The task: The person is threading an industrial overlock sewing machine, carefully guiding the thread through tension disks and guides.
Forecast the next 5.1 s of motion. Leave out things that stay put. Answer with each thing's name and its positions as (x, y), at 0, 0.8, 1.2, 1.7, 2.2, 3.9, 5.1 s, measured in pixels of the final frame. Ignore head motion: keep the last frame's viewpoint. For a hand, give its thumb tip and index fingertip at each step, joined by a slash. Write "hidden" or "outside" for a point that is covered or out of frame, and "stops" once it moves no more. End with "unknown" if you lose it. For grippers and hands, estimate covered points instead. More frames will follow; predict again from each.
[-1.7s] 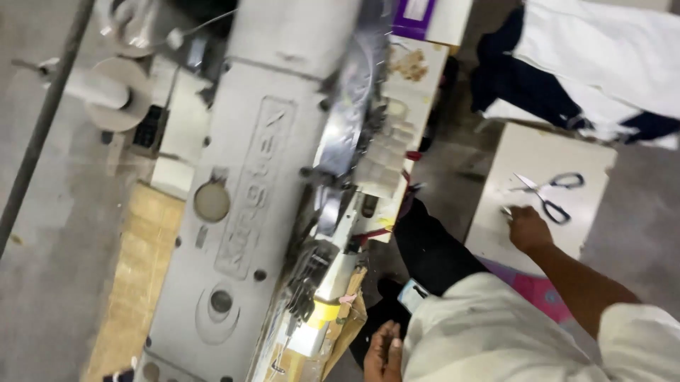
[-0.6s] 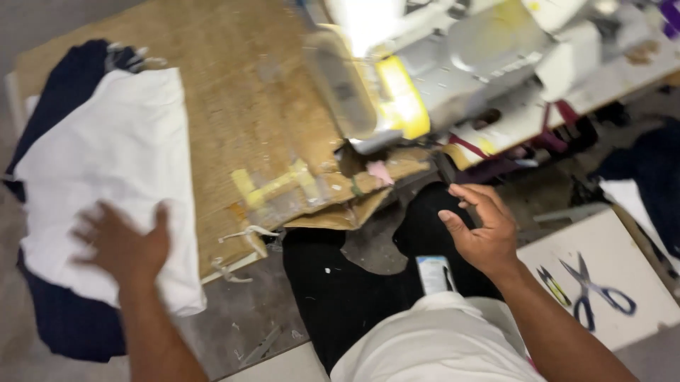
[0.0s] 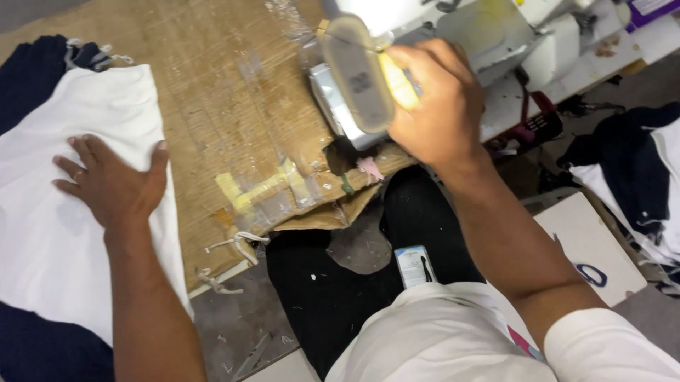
blue-handled scissors: (588, 275) (588, 275) (588, 275) (588, 275) (588, 275) (588, 275) (575, 265)
white sewing thread: hidden (369, 69) (401, 142) (381, 204) (381, 201) (371, 183) (362, 184)
left hand: (162, 149)/(85, 139) (319, 165)/(297, 138) (392, 121)/(400, 109) (379, 318)/(379, 323) (323, 311)/(329, 311) (272, 335)/(252, 322) (370, 227)/(363, 228)
right hand: (386, 82)/(390, 51) (384, 68)/(395, 76) (427, 136)/(424, 160) (403, 183)/(384, 168) (397, 231)/(382, 228) (395, 180)/(387, 170) (567, 306)/(581, 291)

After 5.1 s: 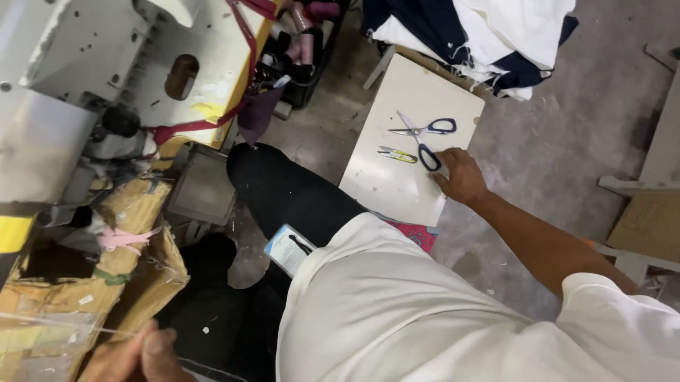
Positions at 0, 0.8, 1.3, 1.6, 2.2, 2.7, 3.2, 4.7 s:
blue-handled scissors: (422, 135) (406, 140) (160, 296) (220, 258) (410, 144) (394, 160) hidden hidden
white sewing thread: (69, 324) (21, 373) outside outside outside outside outside outside
left hand: (150, 335)/(158, 324) outside/(177, 374) outside outside outside outside outside outside
right hand: (435, 175)/(438, 153) (415, 156)/(408, 147) (239, 277)/(208, 259) (282, 254)/(262, 229) (419, 155)/(428, 147) (370, 152)/(370, 134) outside outside

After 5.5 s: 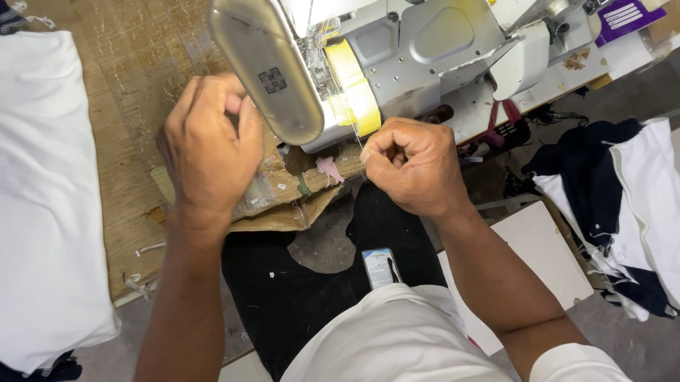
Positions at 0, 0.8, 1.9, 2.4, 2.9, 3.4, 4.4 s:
white sewing thread: (353, 125) hidden (323, 70) (308, 80) (294, 89) (302, 79) (301, 77)
left hand: (239, 101)/(241, 116) (339, 162)/(332, 159) (290, 119)/(283, 112) (289, 115)/(281, 104) (291, 115)/(276, 101) stops
right hand: (374, 154)/(378, 172) (352, 141)/(321, 123) (334, 73)/(333, 86) (325, 75)/(362, 101) (329, 84)/(352, 97) (322, 80)/(348, 95) (318, 76)/(341, 87)

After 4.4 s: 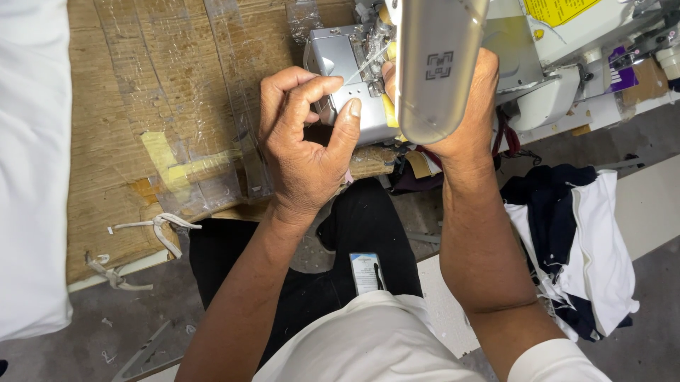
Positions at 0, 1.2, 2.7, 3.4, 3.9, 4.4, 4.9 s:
white sewing thread: (368, 62) (380, 49) hidden (409, 33) (407, 34) (312, 24) (414, 60)
left hand: (352, 104)/(339, 85) (379, 42)/(384, 47) (412, 77)/(395, 76) (393, 48)/(378, 51) (389, 48)/(378, 51) (285, 19)/(290, 22) (273, 41)/(279, 36)
right hand: (384, 65)/(406, 82) (403, 74)/(439, 92) (425, 74)/(414, 52) (414, 62)/(409, 42) (402, 47)/(405, 54) (409, 52)/(411, 61) (421, 67)/(422, 76)

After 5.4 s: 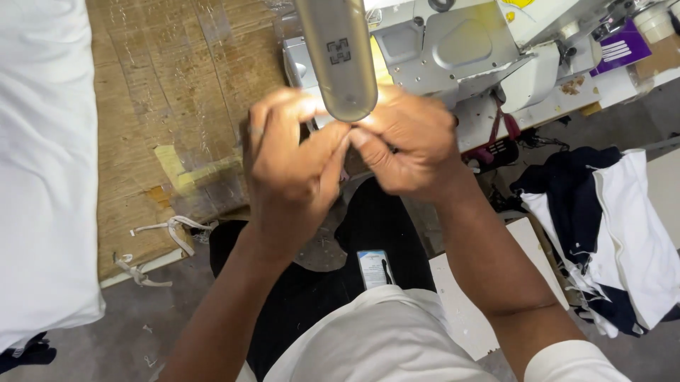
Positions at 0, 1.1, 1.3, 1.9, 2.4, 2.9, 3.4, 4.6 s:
white sewing thread: hidden hidden (317, 51) (330, 59) (342, 56) (340, 59) stops
left hand: (340, 120)/(339, 116) (316, 64)/(276, 31) (302, 38)/(268, 16) (310, 53)/(301, 48) (331, 58)/(340, 65) (327, 58)/(330, 69) (317, 55)/(302, 40) (313, 53)/(300, 43)
right hand: (358, 122)/(348, 109) (350, 69)/(393, 102) (352, 72)/(376, 91) (339, 67)/(356, 68) (343, 75)/(381, 93) (338, 71)/(376, 88) (348, 66)/(375, 84) (349, 65)/(353, 63)

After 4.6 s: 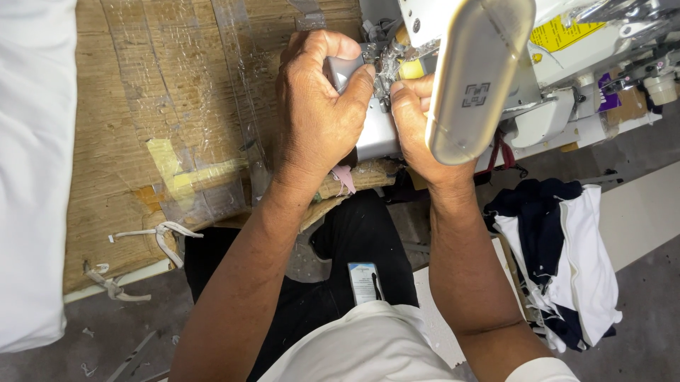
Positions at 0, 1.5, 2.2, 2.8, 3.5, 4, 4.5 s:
left hand: (365, 68)/(354, 55) (364, 69)/(352, 57) (364, 68)/(351, 56) (363, 68)/(351, 57) (366, 81)/(368, 76) (372, 94)/(382, 79) (374, 92)/(383, 73)

